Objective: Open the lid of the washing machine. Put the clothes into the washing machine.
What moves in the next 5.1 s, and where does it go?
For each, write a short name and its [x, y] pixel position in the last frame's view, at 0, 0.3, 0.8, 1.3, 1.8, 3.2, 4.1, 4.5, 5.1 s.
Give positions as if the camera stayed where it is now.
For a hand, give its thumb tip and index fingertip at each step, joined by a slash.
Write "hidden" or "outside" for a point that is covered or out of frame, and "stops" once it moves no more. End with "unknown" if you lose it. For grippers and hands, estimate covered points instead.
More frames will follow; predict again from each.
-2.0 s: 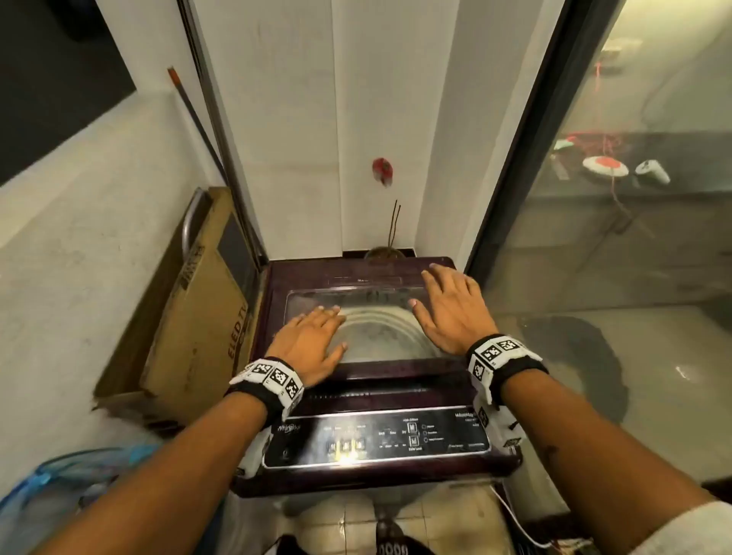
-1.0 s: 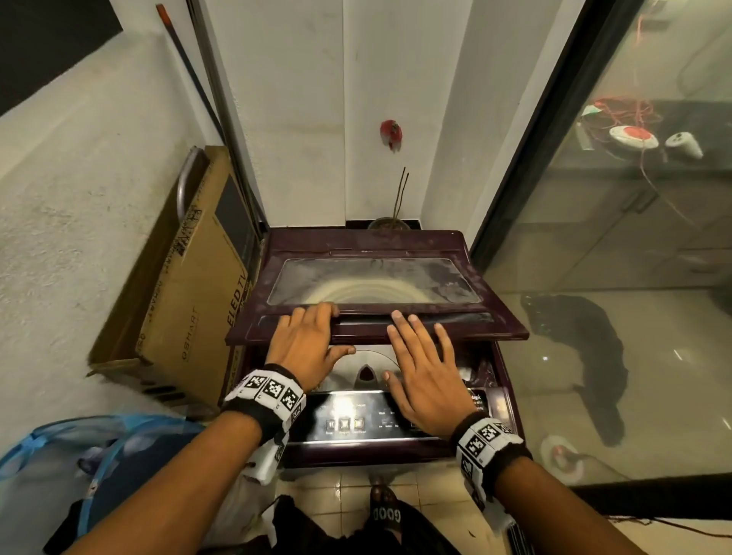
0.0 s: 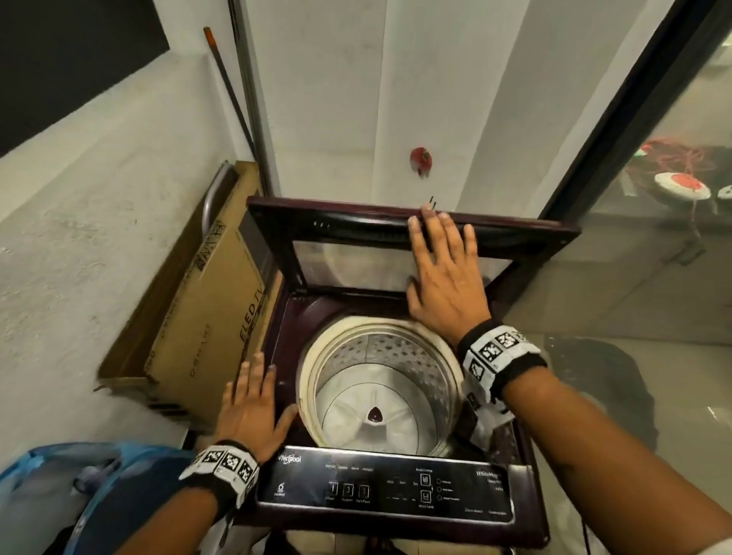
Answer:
maroon washing machine lid with glass window: [403, 252] [407, 237] [406, 220] [411, 220] [407, 217] hidden hidden hidden outside
black garment: [120, 509] [120, 509] [120, 509] [120, 509] [120, 509] [120, 509] [106, 545] [42, 540] outside
left hand: [296, 400]/[270, 365] [301, 430]/[281, 386] [302, 428]/[284, 384] [304, 430]/[287, 382] [290, 407]/[273, 376] outside outside outside outside
right hand: [414, 285]/[418, 221] [407, 235]/[416, 177] [399, 201]/[412, 150] [402, 209]/[411, 150] [393, 231]/[402, 177] outside outside outside outside

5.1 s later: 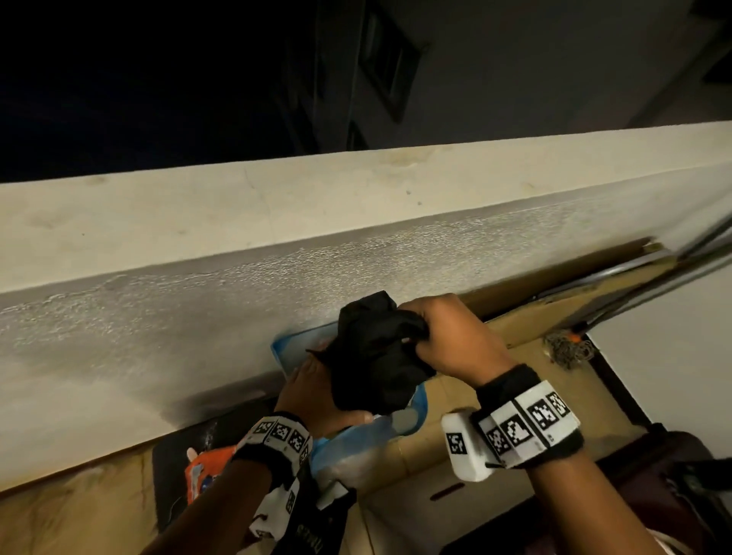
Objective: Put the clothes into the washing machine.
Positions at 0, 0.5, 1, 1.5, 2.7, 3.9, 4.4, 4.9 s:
black garment: [375, 352] [402, 329] [403, 330] [394, 308] [456, 298] [553, 431] outside outside
left hand: [375, 415]/[349, 352] [374, 383]/[359, 351] [362, 283]/[360, 228] [424, 286]/[414, 229] [358, 334]/[354, 300] [560, 398]/[612, 369] outside/[659, 530] outside
right hand: [419, 336]/[414, 342] [497, 323]/[469, 319] [508, 358]/[495, 312] [382, 331]/[416, 288] [576, 296]/[569, 280] [620, 489]/[618, 435] outside outside

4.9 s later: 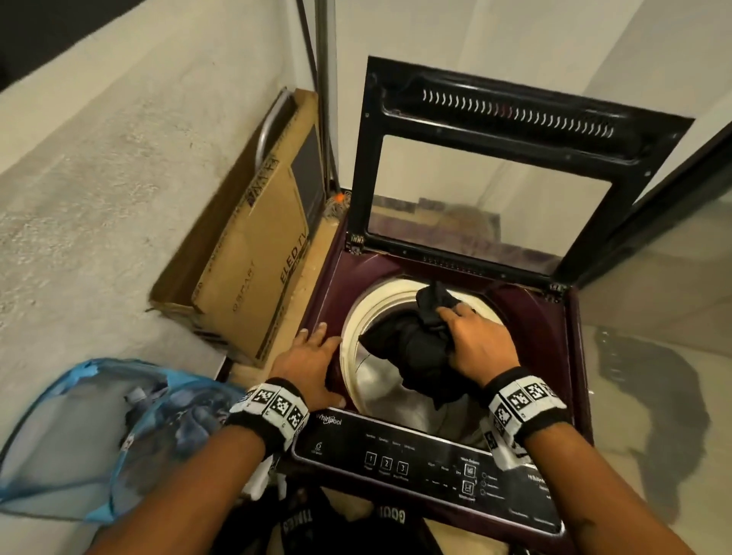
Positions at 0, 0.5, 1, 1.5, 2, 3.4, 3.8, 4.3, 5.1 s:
black garment: [417, 346] [385, 360] stops
olive-brown shorts: [149, 458] [149, 458] [149, 458] [149, 458] [149, 458] [27, 459] outside [19, 421] [64, 391]
left hand: [344, 400]/[341, 334] [347, 381]/[334, 333] [225, 377]/[219, 355] [28, 504]/[11, 490] [81, 515]/[39, 499] [53, 510]/outside [5, 469]/outside outside outside
right hand: [448, 348]/[439, 313] [426, 329]/[414, 309] [315, 298]/[330, 300] [93, 381]/[94, 385] [81, 468]/[83, 461] outside outside [19, 400]/outside [9, 395]/outside

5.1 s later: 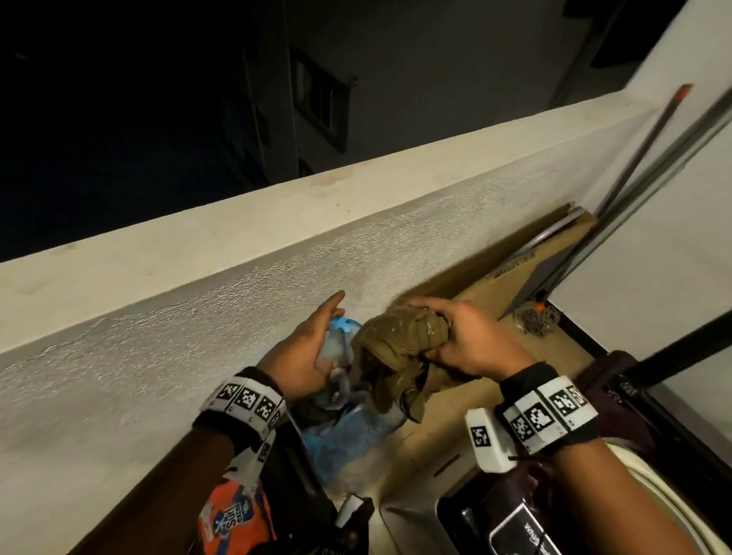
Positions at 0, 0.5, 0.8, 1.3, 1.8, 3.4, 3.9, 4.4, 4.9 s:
olive-brown shorts: [398, 355] [648, 439] outside outside hidden hidden hidden hidden hidden
grey-green garment: hidden hidden hidden hidden [377, 405] hidden [322, 399] [314, 353] [366, 316]
left hand: [339, 366]/[343, 292] [547, 396]/[568, 353] [611, 480]/[633, 444] [596, 502]/[604, 474] [442, 421]/[447, 405] [286, 403]/[281, 385] [280, 391]/[276, 375] [325, 397]/[279, 342] [320, 337]/[280, 294]
right hand: [418, 351]/[400, 307] [685, 453]/[688, 386] outside outside/[719, 554] [554, 430]/[579, 447] unknown

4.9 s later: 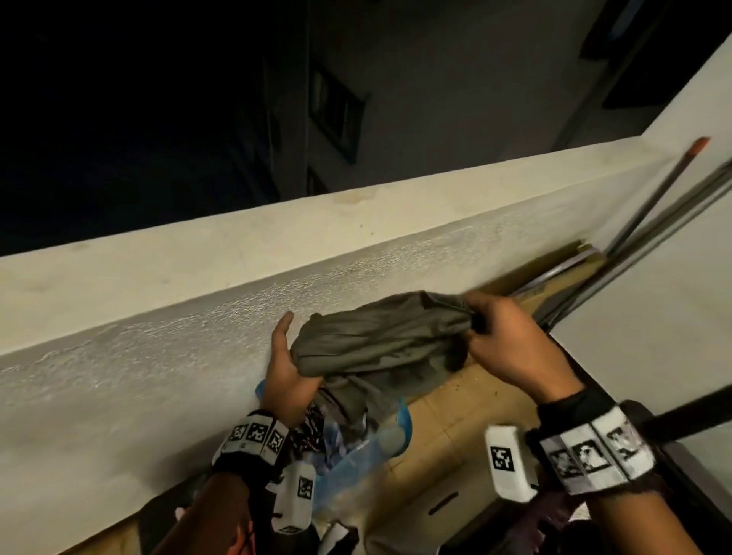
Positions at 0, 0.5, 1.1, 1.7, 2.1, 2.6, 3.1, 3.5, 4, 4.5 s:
grey-green garment: [383, 347] [374, 373] [577, 435] outside outside outside outside hidden hidden hidden
left hand: [333, 364]/[295, 315] [372, 341]/[356, 310] [437, 445]/[456, 372] outside outside outside [357, 439]/[350, 419] [294, 422]/[283, 398] [291, 425]/[288, 408] [286, 430]/[286, 405]
right hand: [462, 332]/[437, 315] [377, 420]/[400, 334] [609, 466]/[625, 423] outside outside outside [511, 426]/[526, 437] [322, 378]/[333, 377] unknown

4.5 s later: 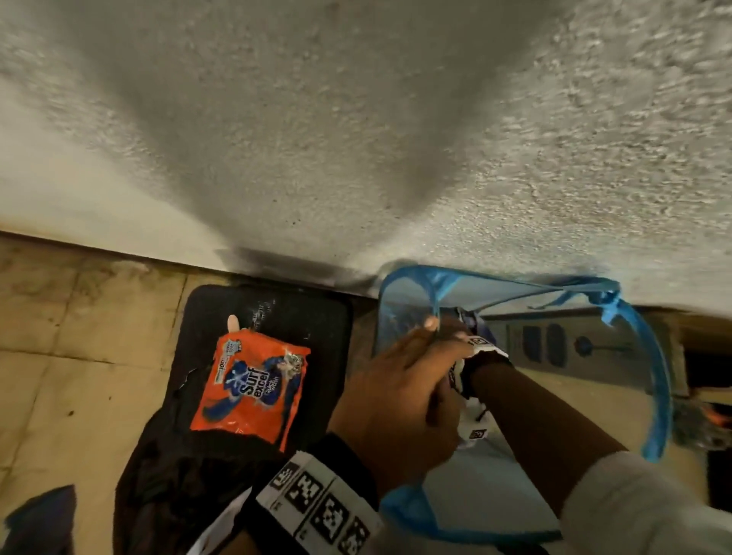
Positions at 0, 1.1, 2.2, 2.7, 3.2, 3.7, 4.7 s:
left hand: [447, 381]/[472, 339] outside unknown

